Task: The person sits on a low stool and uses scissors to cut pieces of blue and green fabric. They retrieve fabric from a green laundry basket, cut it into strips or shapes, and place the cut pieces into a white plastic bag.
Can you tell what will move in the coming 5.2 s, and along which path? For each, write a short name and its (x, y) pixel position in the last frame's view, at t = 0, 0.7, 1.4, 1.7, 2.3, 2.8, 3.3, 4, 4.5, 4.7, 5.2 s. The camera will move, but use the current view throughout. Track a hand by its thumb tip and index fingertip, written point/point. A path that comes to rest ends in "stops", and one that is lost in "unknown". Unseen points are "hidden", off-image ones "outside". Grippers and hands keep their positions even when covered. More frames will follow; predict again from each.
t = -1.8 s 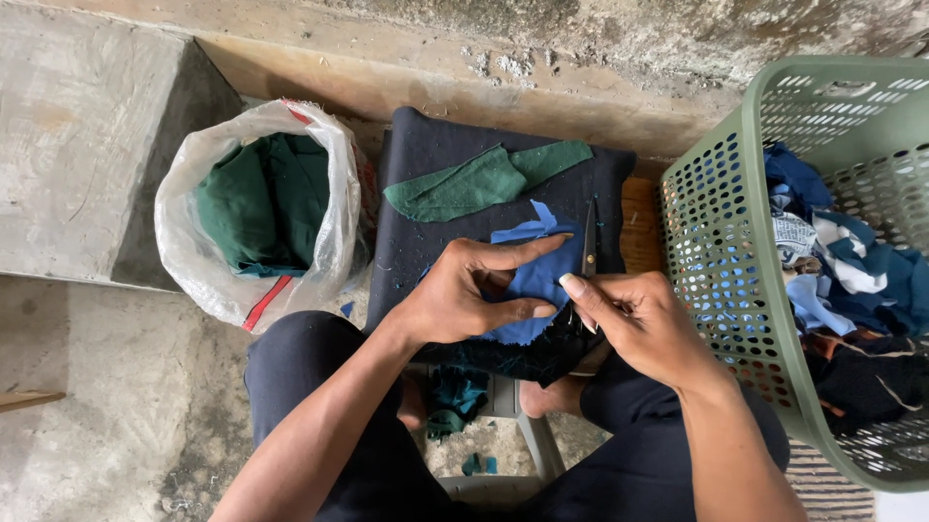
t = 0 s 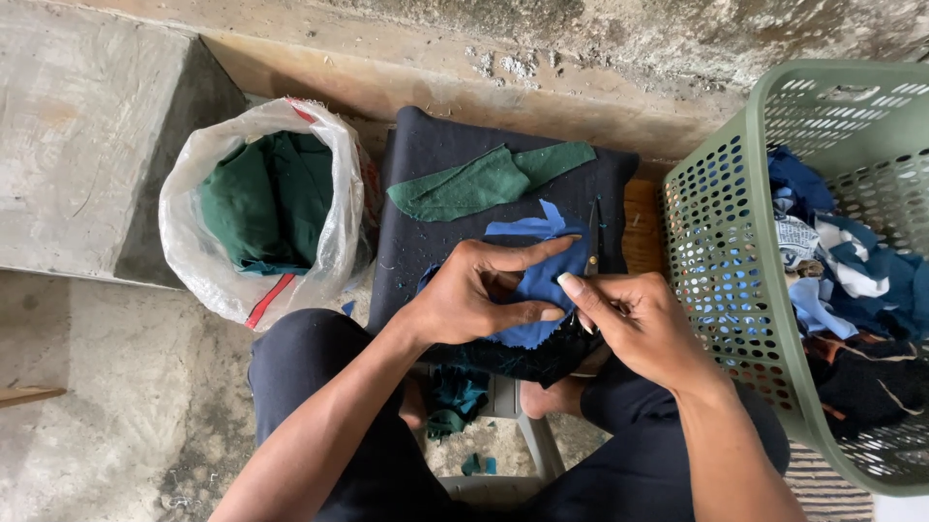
small thread snips: hidden hidden (598, 296) (599, 297) (601, 298) (642, 270) (609, 265) (653, 158) (605, 236) (567, 257) (606, 244)
small blue fabric piece: (543, 280) (549, 284) (549, 288) (553, 288) (546, 289) (527, 275) (560, 354) (594, 194) (606, 265) stops
long blue fabric strip: hidden hidden hidden hidden (457, 334) (457, 334) (457, 334) (457, 334) (457, 334) (457, 334) (506, 297)
left hand: (559, 318)/(577, 242) (563, 320)/(580, 246) (566, 322)/(584, 246) (566, 324)/(585, 250) (563, 321)/(581, 244) (547, 308)/(562, 223) (502, 309)/(563, 282) (489, 217)/(491, 192) (494, 207)/(504, 199) (485, 192)/(514, 178) (537, 246)/(528, 249)
right hand: (564, 281)/(588, 339) (565, 282)/(600, 341) (557, 282)/(588, 342) (559, 283)/(588, 339) (561, 283)/(586, 340) (591, 300)/(593, 277) (574, 304)/(552, 220) (594, 189)/(629, 183) (560, 266)/(569, 249) (520, 271)/(518, 261) (544, 270)/(548, 244)

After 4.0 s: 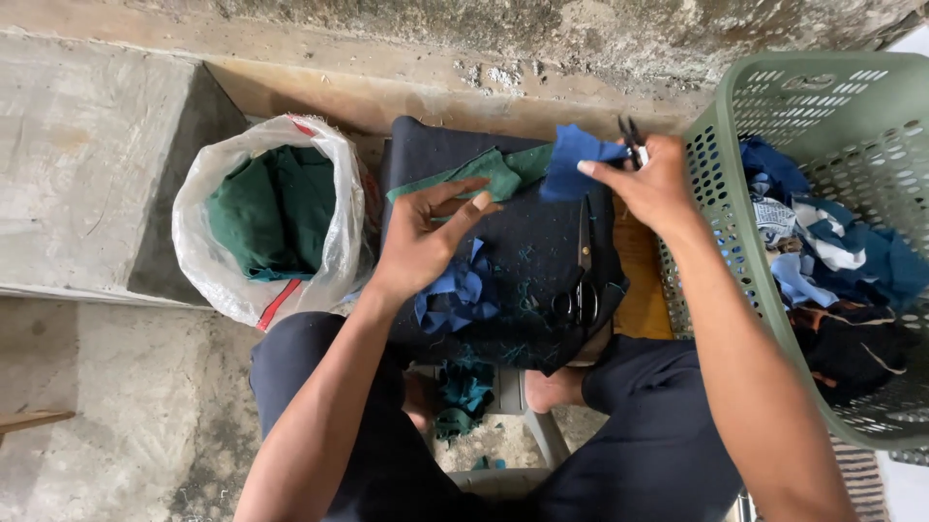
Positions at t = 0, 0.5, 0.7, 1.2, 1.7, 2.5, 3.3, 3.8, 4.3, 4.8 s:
small thread snips: (633, 144) (594, 217) (560, 234) (594, 217) (782, 158) (798, 191) (798, 164) (796, 164) (816, 164) (868, 164)
small blue fabric piece: (578, 161) (590, 211) stops
long blue fabric strip: (456, 297) (456, 297) (456, 297) (507, 265) (615, 213) (596, 211) (594, 210) (593, 207) (599, 210) (619, 233)
left hand: (487, 198)/(488, 179) (491, 188)/(499, 183) (482, 172)/(507, 162) (532, 220)/(524, 228) (516, 282)/(505, 282) (507, 240)/(504, 258) (485, 225)/(458, 254) (483, 226)/(422, 242) (483, 245)/(457, 212) (471, 293)/(496, 249)
right hand: (582, 176)/(613, 169) (554, 246)/(562, 232) (518, 247)/(516, 241) (540, 245)/(542, 222) (719, 177)/(728, 169) (793, 159)/(788, 151) (736, 163)/(753, 179) (749, 154)/(764, 167) (774, 143)/(784, 164) (830, 138)/(834, 155)

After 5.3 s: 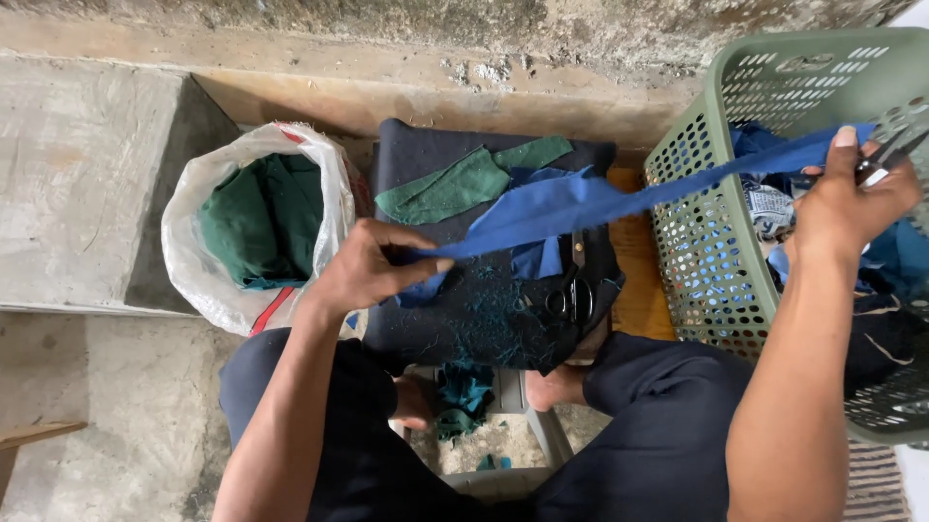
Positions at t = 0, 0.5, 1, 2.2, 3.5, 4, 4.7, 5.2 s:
small thread snips: (888, 157) (808, 166) (668, 171) (619, 210) (625, 193) (638, 188) (843, 192) (804, 154)
long blue fabric strip: (602, 204) (591, 211) (553, 201) (538, 143) (525, 224) (508, 243) (469, 399) (459, 400)
left hand: (449, 265)/(443, 266) (427, 250)/(426, 260) (490, 193)/(504, 152) (592, 121)/(595, 40) (546, 263)/(534, 221) (560, 267)/(536, 292) (491, 418)/(486, 401) (711, 457)/(634, 373)
right hand: (848, 133)/(853, 151) (765, 150)/(778, 157) (640, 176)/(649, 177) (559, 227)/(566, 211) (560, 206)/(574, 204) (592, 191)/(596, 210) (798, 185)/(799, 203) (775, 162)/(780, 171)

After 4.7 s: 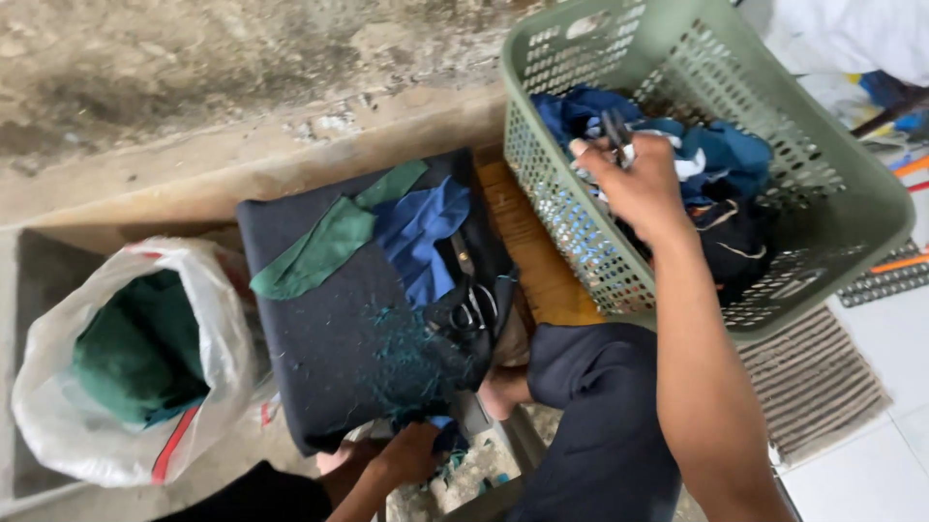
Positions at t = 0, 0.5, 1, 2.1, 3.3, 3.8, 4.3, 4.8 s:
small thread snips: (618, 139) (613, 105) (592, 78) outside (464, 105) outside hidden hidden
tapered blue fabric piece: hidden hidden hidden (431, 121) (204, 298) (187, 349) (159, 315) (246, 313)
large blue fabric scrap: (581, 113) (581, 113) (563, 105) (561, 174) (330, 150) (457, 90) (648, 42) (751, 17)
left hand: (444, 452)/(437, 436) (669, 399)/(587, 344) unknown
right hand: (582, 145)/(591, 161) (593, 120)/(603, 126) (579, 76)/(584, 93) outside/(558, 27) (417, 92)/(399, 77) outside unknown

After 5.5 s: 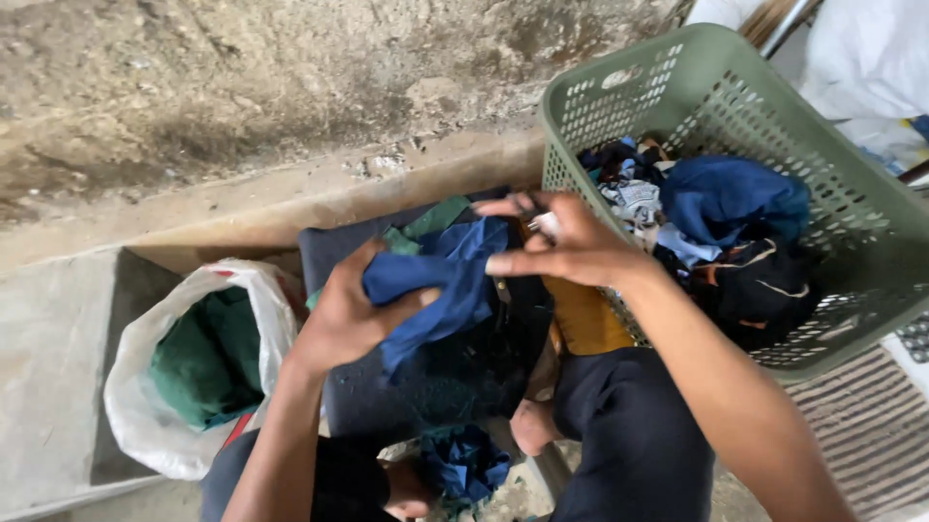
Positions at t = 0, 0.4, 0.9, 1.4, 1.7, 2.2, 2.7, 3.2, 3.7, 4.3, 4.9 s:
small thread snips: (539, 222) (500, 224) (514, 188) (528, 156) (546, 151) (573, 143) (500, 251) (415, 293) (458, 262) (471, 271) (418, 287)
tapered blue fabric piece: (433, 294) (389, 297) (373, 303) (391, 279) (410, 257) (402, 250) (331, 293) (313, 325) (382, 319) (372, 297) (356, 319)
left hand: (432, 294)/(406, 280) (345, 267)/(299, 261) (272, 331)/(243, 336) (246, 351)/(254, 354) (223, 326)/(224, 343) (174, 294)/(192, 303) (124, 253)/(148, 224) (240, 227)/(245, 214) (338, 275)/(398, 276) (384, 302)/(372, 274) (348, 309)/(333, 292)
right hand: (510, 239)/(518, 210) (467, 275)/(476, 254) (470, 220)/(477, 214) (493, 182)/(513, 191) (529, 152)/(539, 153) (545, 145)/(580, 170) (480, 287)/(491, 288) (360, 325)/(365, 301) (406, 284)/(413, 273) (413, 285)/(421, 269) (428, 300)/(415, 296)

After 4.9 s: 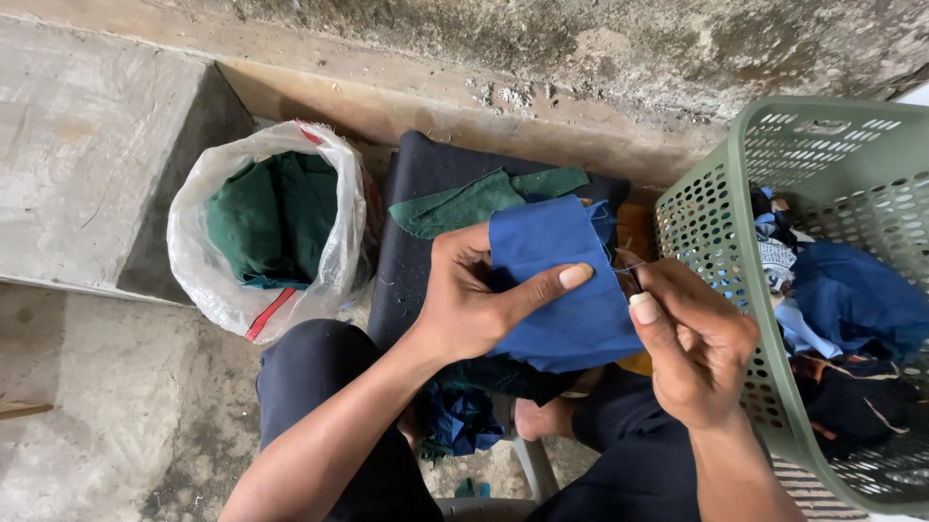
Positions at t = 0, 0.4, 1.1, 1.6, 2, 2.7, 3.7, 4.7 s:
tapered blue fabric piece: (559, 283) (558, 275) (561, 276) (563, 278) (563, 275) (562, 277) (573, 281) (581, 289)
left hand: (577, 274)/(571, 248) (582, 275)/(574, 252) (584, 278)/(574, 261) (586, 283)/(576, 268) (591, 286)/(577, 277) (586, 295)/(589, 272) (597, 307)/(603, 281) (601, 320)/(610, 303)
right hand: (642, 297)/(626, 286) (629, 295)/(620, 280) (629, 292)/(620, 265) (629, 293)/(628, 261) (649, 301)/(643, 281) (634, 297)/(627, 289) (642, 292)/(637, 276) (644, 293)/(635, 306)

